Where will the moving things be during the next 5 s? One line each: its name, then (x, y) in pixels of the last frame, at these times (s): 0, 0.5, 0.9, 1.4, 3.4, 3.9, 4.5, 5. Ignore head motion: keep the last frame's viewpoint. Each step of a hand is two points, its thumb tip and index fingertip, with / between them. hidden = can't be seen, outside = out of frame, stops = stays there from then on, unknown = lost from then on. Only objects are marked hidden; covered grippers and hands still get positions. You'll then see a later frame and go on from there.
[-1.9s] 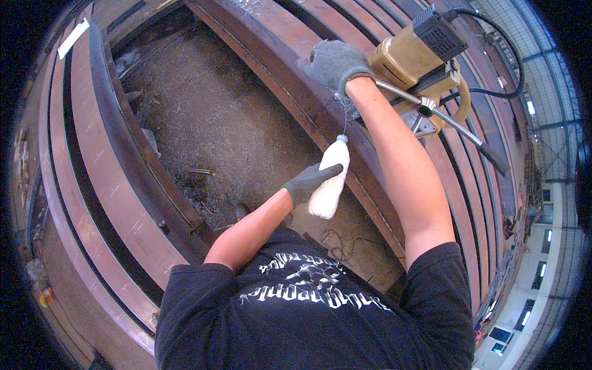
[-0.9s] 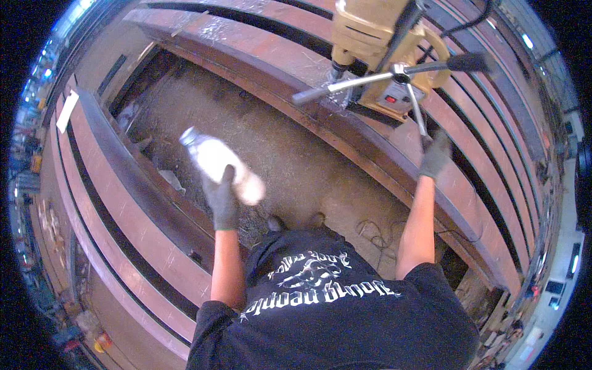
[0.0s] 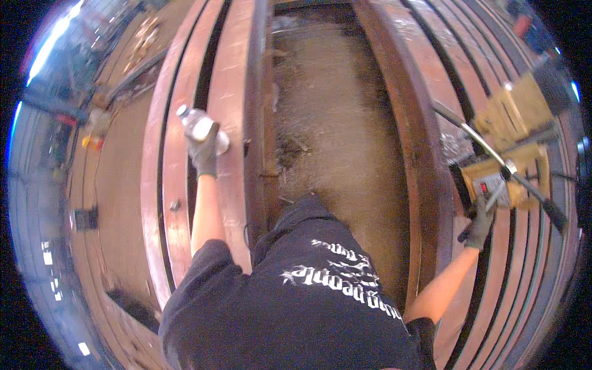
plastic bottle of white coolant: (204, 129) (228, 136) (228, 136) hidden hidden hidden hidden hidden
yellow magnetic drill with feed handle: (509, 150) (497, 150) (491, 147) (489, 157) (461, 238) (458, 227) (465, 225) (486, 208)
left hand: (217, 122)/(193, 120) (202, 136)/(172, 141) (306, 80)/(253, 55) (557, 101)/(554, 74) unknown
right hand: (481, 193)/(484, 187) (473, 203)/(467, 208) (475, 201)/(469, 207) (470, 210)/(468, 217) (448, 211)/(444, 225) (465, 260)/(473, 280) (464, 252)/(466, 273) (467, 248)/(467, 270)

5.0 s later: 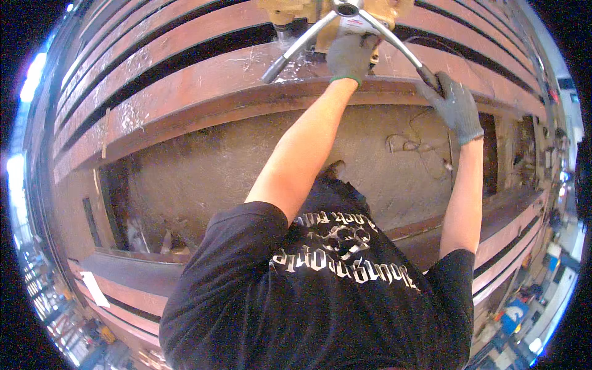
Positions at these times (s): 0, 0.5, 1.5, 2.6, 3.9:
yellow magnetic drill with feed handle: (335, 13) (345, 8) (354, 30) (355, 39) (361, 38)
left hand: (380, 39)/(365, 45) (328, 139)/(317, 132) (258, 188)/(252, 190) (248, 170)/(241, 169) (325, 83)/(307, 65)

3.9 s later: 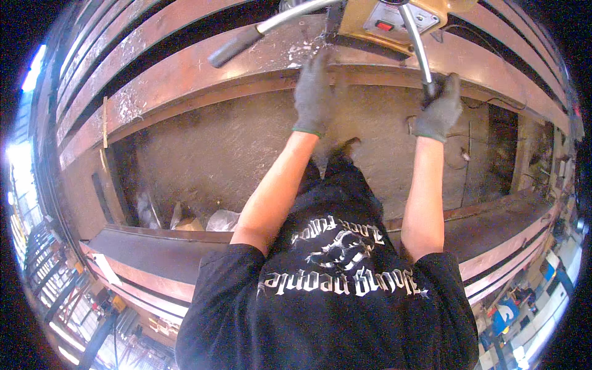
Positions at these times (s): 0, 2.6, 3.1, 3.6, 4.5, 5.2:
yellow magnetic drill with feed handle: (388, 15) (379, 23) (373, 9) outside outside outside
right hand: (456, 76)/(441, 79) (486, 83)/(500, 76) unknown

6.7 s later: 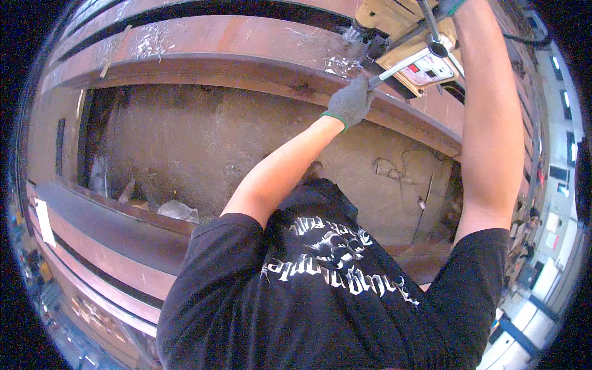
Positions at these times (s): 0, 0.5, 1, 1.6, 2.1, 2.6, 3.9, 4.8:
plastic bottle of white coolant: hidden (278, 334) (278, 334) (248, 326) (245, 109) (315, 96) stops
yellow magnetic drill with feed handle: (409, 42) (407, 64) (420, 63) (434, 63) (425, 38) (384, 8) (364, 5) (365, 6)
left hand: (372, 94)/(364, 85) (345, 112)/(323, 93) (283, 280)/(276, 277) (246, 306)/(236, 314) (259, 128)/(230, 113) (330, 96)/(330, 108) stops

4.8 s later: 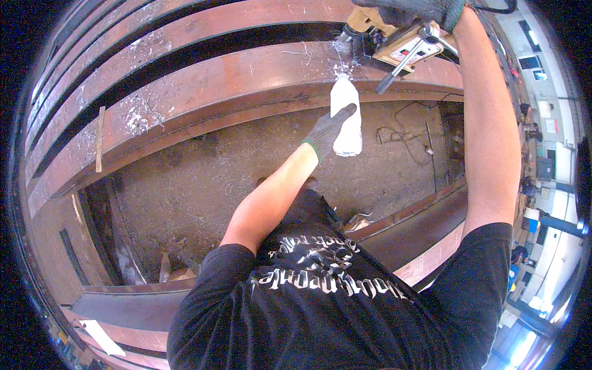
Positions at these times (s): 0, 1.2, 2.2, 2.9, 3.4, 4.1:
right hand: outside/(374, 2) outside outside (348, 1)/outside stops

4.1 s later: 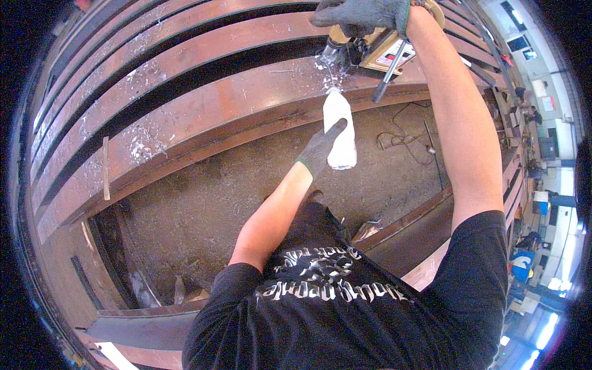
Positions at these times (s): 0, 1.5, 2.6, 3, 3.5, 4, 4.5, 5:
right hand: (316, 17)/(327, 13) (306, 23)/(323, 17) (307, 24)/(320, 17) (307, 25)/(320, 17) (304, 27)/(319, 18) stops

